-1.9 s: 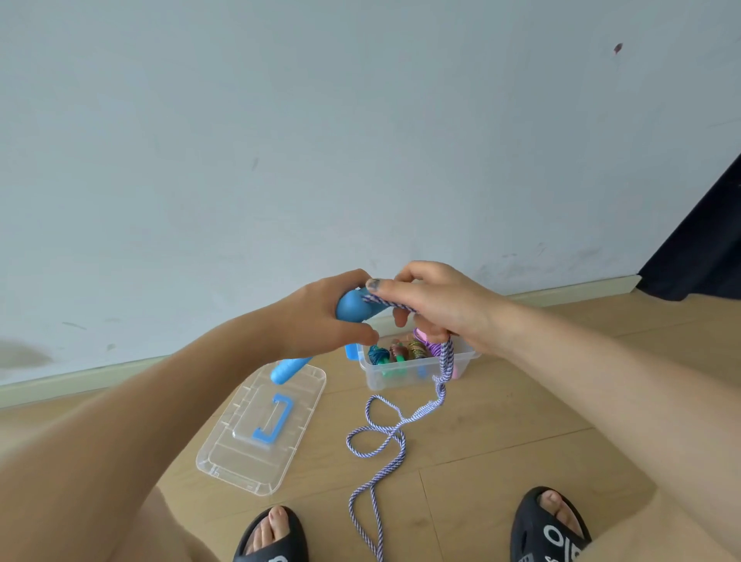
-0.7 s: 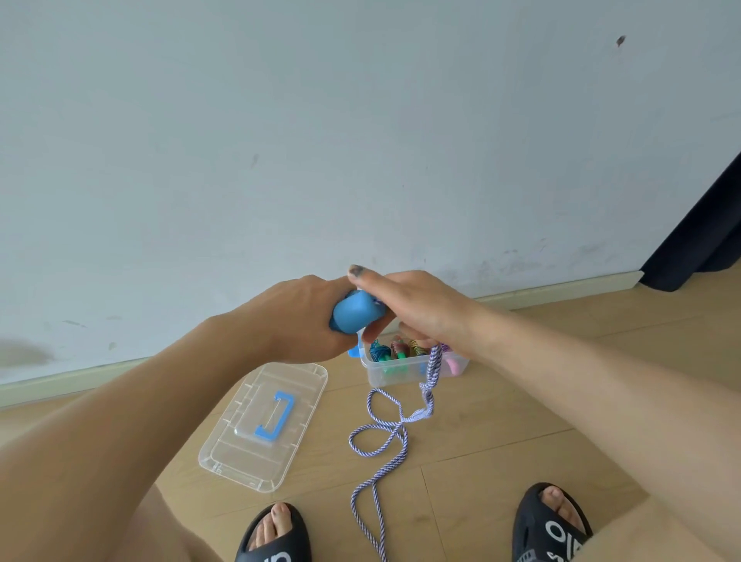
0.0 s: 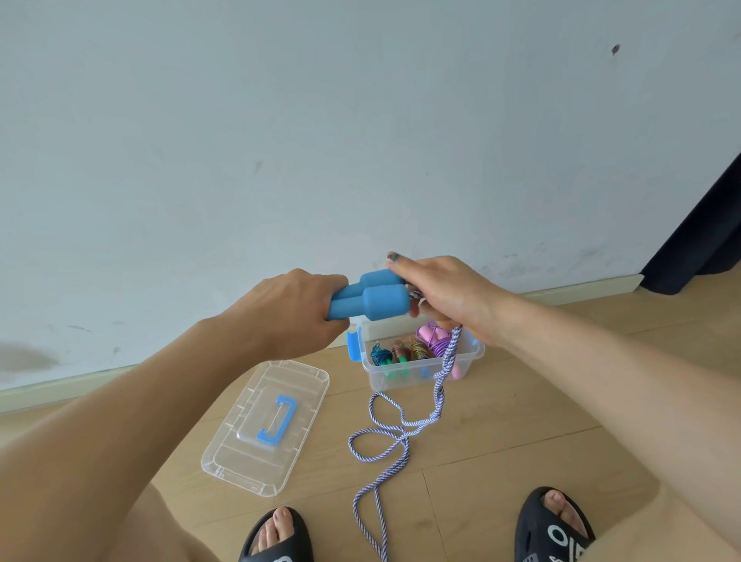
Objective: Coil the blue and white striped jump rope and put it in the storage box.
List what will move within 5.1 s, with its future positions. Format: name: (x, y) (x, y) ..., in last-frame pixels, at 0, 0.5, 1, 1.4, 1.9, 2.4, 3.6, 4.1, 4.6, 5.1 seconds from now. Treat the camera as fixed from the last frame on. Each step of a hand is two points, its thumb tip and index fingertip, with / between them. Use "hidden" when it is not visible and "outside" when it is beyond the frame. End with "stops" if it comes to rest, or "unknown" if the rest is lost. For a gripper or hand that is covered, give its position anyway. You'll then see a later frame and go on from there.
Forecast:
blue and white striped jump rope with blue handles: (361, 300) (330, 288) (354, 338) (347, 319) (361, 320) (359, 311) (373, 356) (384, 319) (344, 301) (398, 355)
left hand: (339, 309)/(327, 312) (322, 307)/(294, 321) (331, 332)/(321, 333) (333, 328)/(312, 340) (352, 323)/(326, 323) (337, 321)/(324, 317) (345, 349)/(337, 339) (356, 343)/(338, 338) (316, 317)/(308, 323) (369, 351)/(356, 339)
right hand: (387, 256)/(398, 303) (390, 298)/(400, 301) (362, 309)/(389, 327) (393, 357)/(390, 359) (374, 287)/(380, 327) (382, 279)/(381, 306) (358, 330)/(380, 342) (375, 316)/(389, 309) (352, 335)/(396, 364) (355, 276)/(418, 281)

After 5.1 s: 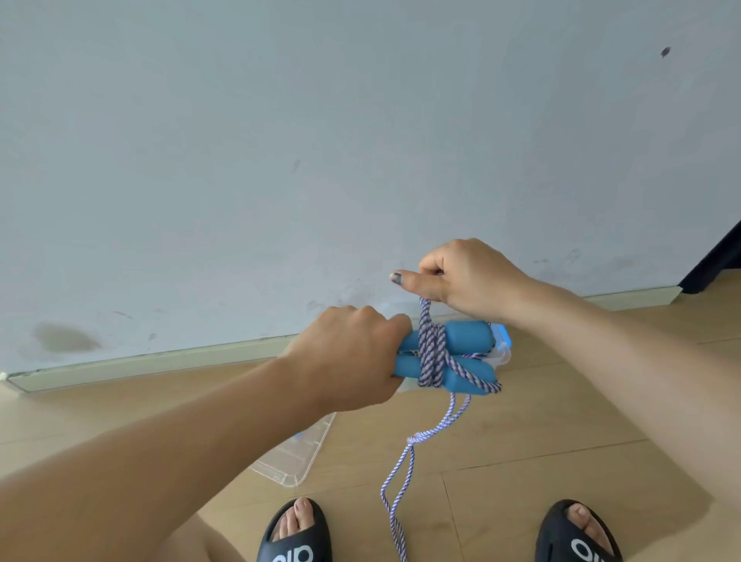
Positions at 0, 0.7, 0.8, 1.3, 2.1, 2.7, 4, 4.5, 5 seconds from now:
blue and white striped jump rope with blue handles: (431, 355) (349, 288) (361, 305) (434, 350) (386, 300) (426, 332) (394, 313) (440, 365) (400, 284)
left hand: (402, 348)/(390, 336) (325, 303)/(318, 308) (334, 316)/(328, 317) (410, 351)/(393, 338) (351, 308)/(348, 295) (394, 350)/(384, 333) (344, 311)/(351, 298) (393, 340)/(399, 331) (374, 298)/(374, 264)
right hand: (391, 275)/(454, 282) (364, 335)/(426, 369) (354, 330)/(422, 349) (393, 266)/(449, 276) (363, 330)/(424, 367) (380, 257)/(450, 273) (390, 333)/(406, 382) (397, 259)/(464, 275) (411, 314)/(428, 332)

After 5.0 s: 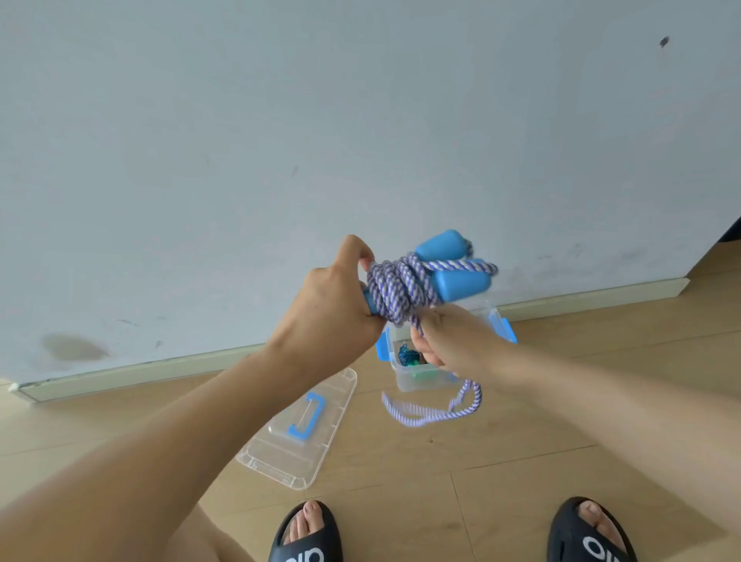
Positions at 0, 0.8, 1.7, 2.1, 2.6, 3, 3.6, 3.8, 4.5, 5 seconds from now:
blue and white striped jump rope with blue handles: (402, 286) (435, 362) (380, 322) (414, 357) (377, 298) (396, 306) (413, 305) (412, 296) (411, 292) (413, 287)
left hand: (376, 301)/(374, 268) (391, 361)/(409, 328) (344, 325)/(350, 308) (373, 358)/(398, 330) (351, 309)/(350, 306) (366, 316)/(365, 297) (460, 339)/(393, 292) (461, 314)/(398, 281) (451, 297)/(399, 278) (444, 303)/(387, 275)
right hand: (413, 316)/(431, 334) (395, 254)/(460, 270) (386, 263)/(463, 292) (395, 276)/(450, 294) (417, 299)/(456, 357) (414, 285)/(476, 302) (423, 249)/(458, 285) (424, 241)/(454, 277) (415, 254)/(453, 283) (467, 285)/(453, 261)

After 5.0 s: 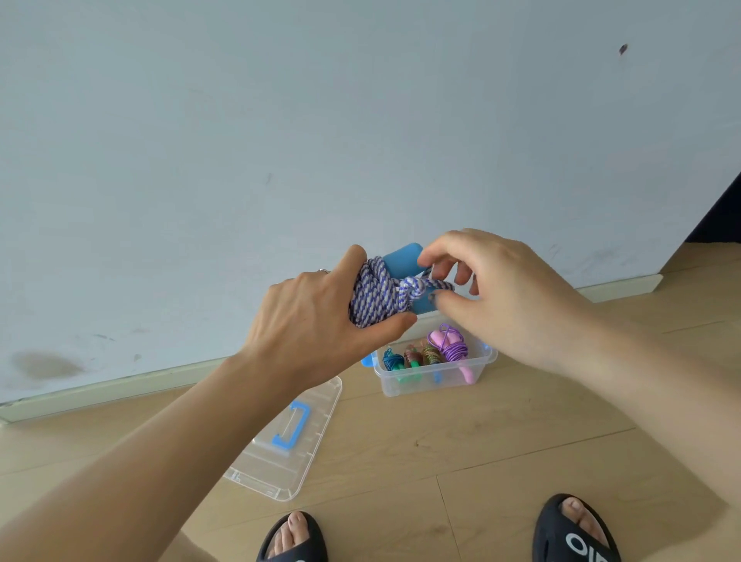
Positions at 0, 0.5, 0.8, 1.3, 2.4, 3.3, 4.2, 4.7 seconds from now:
blue and white striped jump rope with blue handles: (381, 293) (387, 311) (386, 312) (383, 308) (391, 287) (381, 283) (395, 284) (391, 277)
left hand: (411, 308)/(356, 282) (411, 334)/(361, 297) (410, 335)/(362, 297) (413, 331)/(361, 294) (428, 296)/(372, 285) (412, 282)/(363, 277) (429, 296)/(369, 269) (424, 282)/(363, 280)
right hand: (434, 289)/(420, 267) (432, 297)/(432, 306) (432, 304)/(429, 313) (424, 304)/(436, 307) (447, 285)/(444, 281) (436, 286)/(419, 276) (432, 286)/(432, 284) (424, 284)/(411, 265)

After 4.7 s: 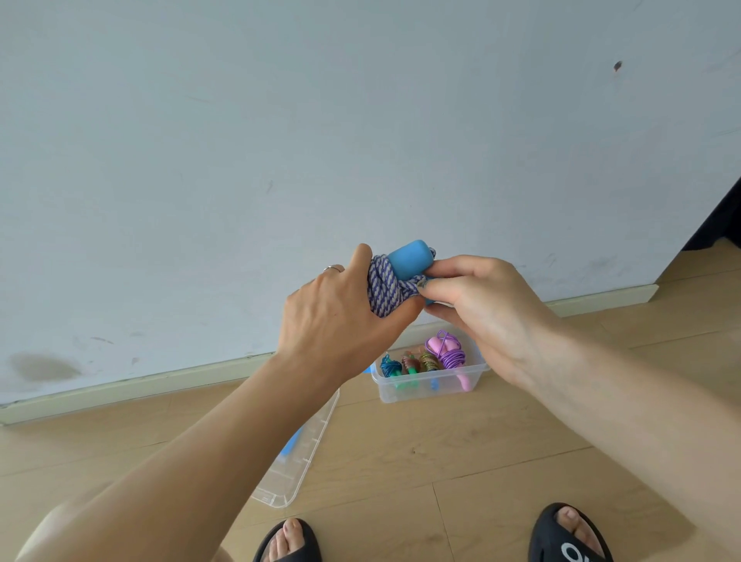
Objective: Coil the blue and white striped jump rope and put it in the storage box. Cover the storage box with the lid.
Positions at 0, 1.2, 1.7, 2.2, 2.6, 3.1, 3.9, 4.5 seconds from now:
blue and white striped jump rope with blue handles: (390, 285) (396, 283) (404, 291) (404, 291) (426, 306) (400, 339) (398, 357) (398, 357)
clear plastic lid with blue handle: (289, 447) (289, 447) (289, 447) (289, 447) (289, 447) (289, 447) (289, 447) (288, 432)
left hand: (422, 291)/(362, 288) (435, 294)/(367, 289) (441, 303)/(388, 305) (438, 300)/(392, 310) (415, 275)/(421, 316) (389, 342)/(390, 350) (275, 411)/(246, 403) (281, 432)/(256, 432)
right hand: (422, 292)/(410, 273) (420, 274)/(412, 289) (422, 274)/(425, 278) (431, 271)/(426, 264) (416, 283)/(410, 300) (389, 320)/(403, 331) (318, 359)/(318, 353) (319, 360)/(337, 364)

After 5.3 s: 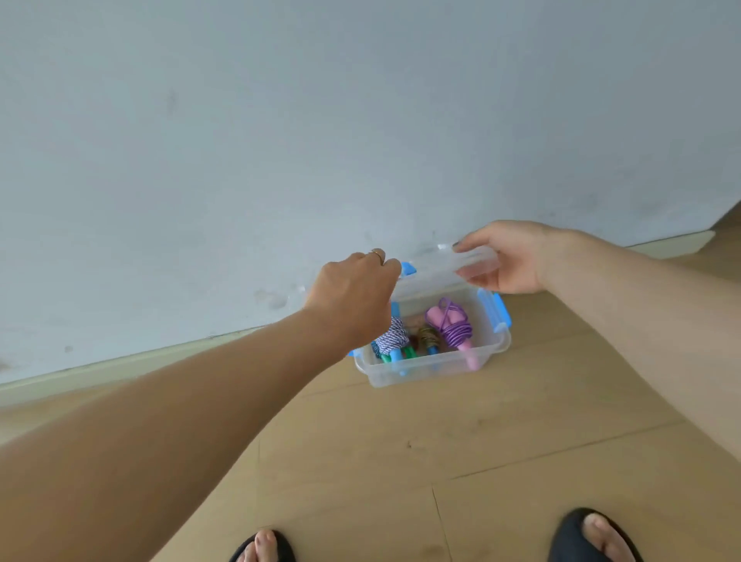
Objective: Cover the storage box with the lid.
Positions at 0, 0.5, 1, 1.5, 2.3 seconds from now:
clear plastic lid with blue handle: (408, 276) (434, 314) (428, 324) stops
left hand: (381, 285)/(384, 280) (393, 317)/(351, 300) (369, 330)/(345, 327) (358, 327)/(347, 333) (353, 333)/(350, 339)
right hand: (454, 253)/(460, 249) (504, 297)/(496, 283) (506, 310)/(505, 315) (497, 305)/(498, 291) (502, 312)/(495, 307)

